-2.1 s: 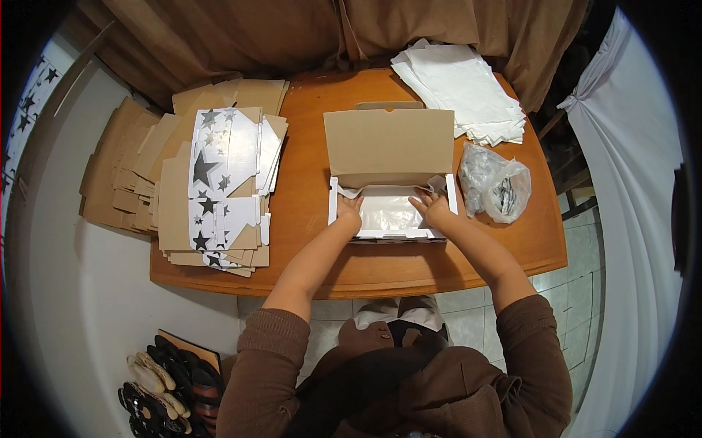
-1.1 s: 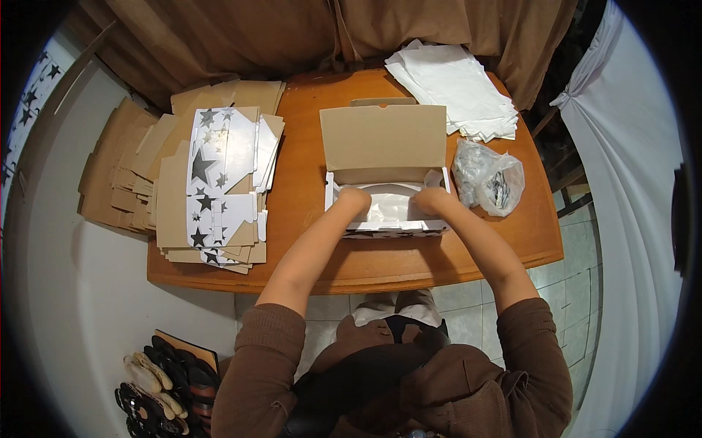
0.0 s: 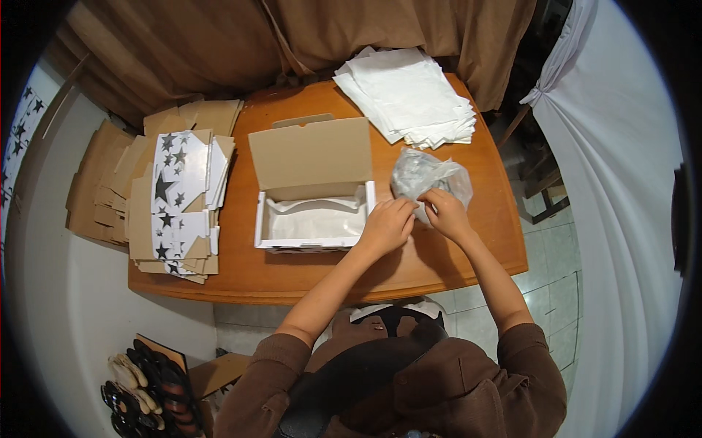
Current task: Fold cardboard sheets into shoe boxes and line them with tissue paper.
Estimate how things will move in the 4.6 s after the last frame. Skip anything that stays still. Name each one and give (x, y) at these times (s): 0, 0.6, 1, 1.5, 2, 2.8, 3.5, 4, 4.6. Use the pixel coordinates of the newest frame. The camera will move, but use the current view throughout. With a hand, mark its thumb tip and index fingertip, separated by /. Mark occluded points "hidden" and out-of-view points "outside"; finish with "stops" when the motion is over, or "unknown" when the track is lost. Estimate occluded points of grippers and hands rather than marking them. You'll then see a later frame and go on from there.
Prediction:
star-patterned shoe box: (315, 204) (315, 204) (315, 204) (315, 204) (315, 204) (329, 210) (330, 209) (319, 206) (324, 203)
small silica gel packet: hidden hidden (440, 205) (423, 204) (326, 203) hidden hidden hidden (287, 218)
left hand: (412, 217)/(415, 207) (428, 221)/(426, 214) (438, 211)/(430, 210) (417, 209)/(410, 206) (292, 203)/(291, 199) (277, 244)/(269, 251) (274, 243)/(273, 248) (268, 226)/(260, 219) (295, 237)/(296, 226)
right hand: (427, 204)/(423, 200) (442, 213)/(439, 212) (440, 208)/(436, 201) (424, 209)/(423, 203) (331, 205)/(332, 202) (277, 206)/(279, 208) (275, 197)/(278, 199) (297, 203)/(292, 203) (302, 240)/(304, 244)

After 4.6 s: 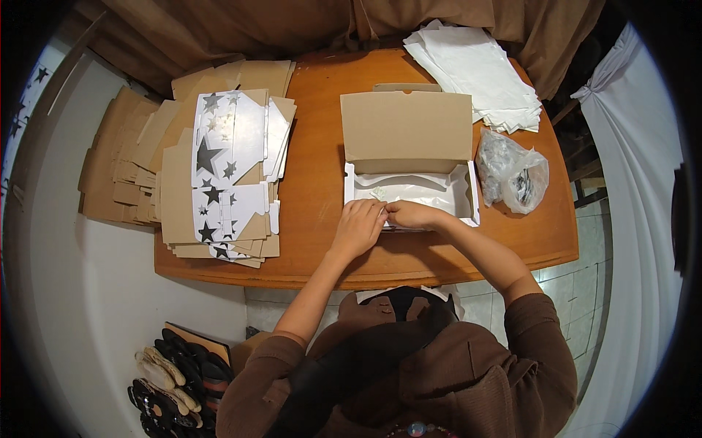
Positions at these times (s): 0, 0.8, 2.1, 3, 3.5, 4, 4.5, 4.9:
star-patterned shoe box: (409, 180) (408, 181) (408, 182) (408, 180) (408, 179) (412, 183) (414, 195) (415, 190)
left hand: (383, 216)/(383, 204) (396, 225)/(396, 212) (396, 234)/(397, 219) (390, 228)/(399, 203) (375, 120)/(376, 98) (373, 141)/(371, 117) (375, 175)/(380, 164) (372, 181)/(380, 170)
right hand: (383, 218)/(381, 222) (440, 214)/(428, 208) (413, 233)/(411, 223) (406, 228)/(405, 223) (427, 94)/(422, 75) (448, 139)/(440, 129) (476, 187)/(482, 185) (468, 215)/(479, 224)

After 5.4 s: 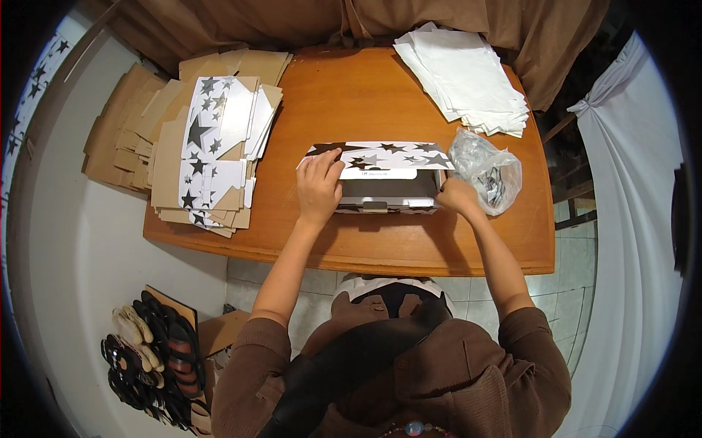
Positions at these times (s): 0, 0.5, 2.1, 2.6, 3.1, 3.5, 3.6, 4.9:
left hand: (335, 174)/(340, 165) (338, 181)/(348, 168) (347, 204)/(353, 194) (361, 210)/(358, 202) (372, 215)/(369, 211) (368, 216)/(370, 212) (367, 216)/(371, 211) (383, 205)/(387, 174)
right hand: (437, 195)/(446, 195) (433, 173)/(435, 155) (401, 207)/(397, 196) (394, 212)/(396, 203) (393, 222)/(387, 214) (392, 219)/(387, 212) (391, 218)/(386, 212) (405, 149)/(408, 143)

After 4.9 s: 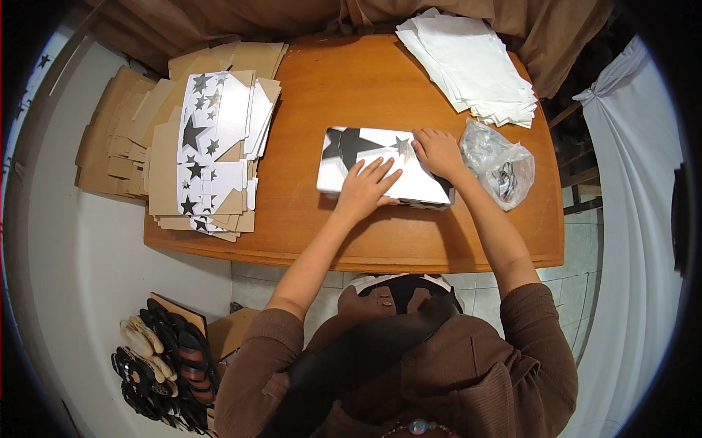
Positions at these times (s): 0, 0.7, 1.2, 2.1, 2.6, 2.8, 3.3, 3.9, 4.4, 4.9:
star-patterned shoe box: (386, 168) (408, 157) (419, 167) (246, 296) outside outside hidden hidden hidden hidden
left hand: (395, 203)/(398, 171) (380, 230)/(369, 197) (395, 220)/(408, 208) (306, 327)/(292, 330) outside outside unknown
right hand: (416, 143)/(418, 137) (432, 202)/(445, 174) (446, 202)/(451, 170) (315, 300)/(290, 320) outside outside unknown

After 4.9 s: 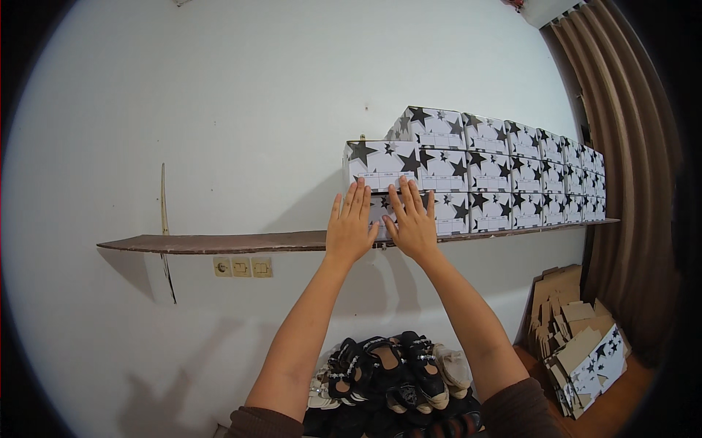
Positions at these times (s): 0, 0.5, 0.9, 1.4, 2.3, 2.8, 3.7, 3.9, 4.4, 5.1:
star-patterned cardboard box blank: (595, 364) (595, 364) (595, 364) (595, 364) (595, 360) (593, 363) (616, 394) (625, 394) hidden hidden
left hand: (375, 223)/(366, 187) (376, 233)/(369, 203) (468, 342)/(471, 320) (564, 417)/(575, 402) (581, 394)/(589, 377) (580, 381)/(581, 367) (613, 407)/(620, 391) unknown
right hand: (385, 216)/(391, 186) (389, 232)/(392, 207) (475, 340)/(473, 325) (567, 420)/(578, 403) (586, 405)/(591, 399) (582, 406)/(589, 402) unknown

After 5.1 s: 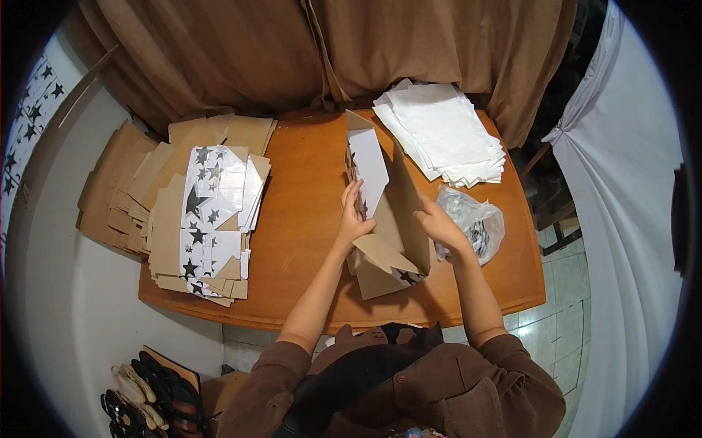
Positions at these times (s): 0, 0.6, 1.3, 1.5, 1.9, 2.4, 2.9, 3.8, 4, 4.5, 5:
star-patterned cardboard box blank: (387, 219) (380, 213) (386, 224) (387, 221) (384, 224) (382, 211) (377, 212) (376, 210) (376, 210) (370, 212) (369, 211)
left hand: (369, 219)/(360, 179) (351, 257)/(326, 227) (353, 253)/(332, 228) (366, 254)/(380, 233) (369, 275)/(354, 229) (374, 205)/(361, 167) (355, 192)/(356, 157) (396, 249)/(391, 243) (387, 236)/(381, 231) (376, 234)/(368, 237) (377, 228)/(371, 234)
right hand: (412, 211)/(416, 185) (425, 195)/(426, 175) (416, 204)/(421, 183) (414, 204)/(419, 184) (413, 208)/(417, 187) (405, 214)/(412, 190) (383, 227)/(396, 206) (400, 213)/(402, 196) (405, 212)/(405, 197) (385, 221)/(398, 190) (393, 209)/(395, 191)

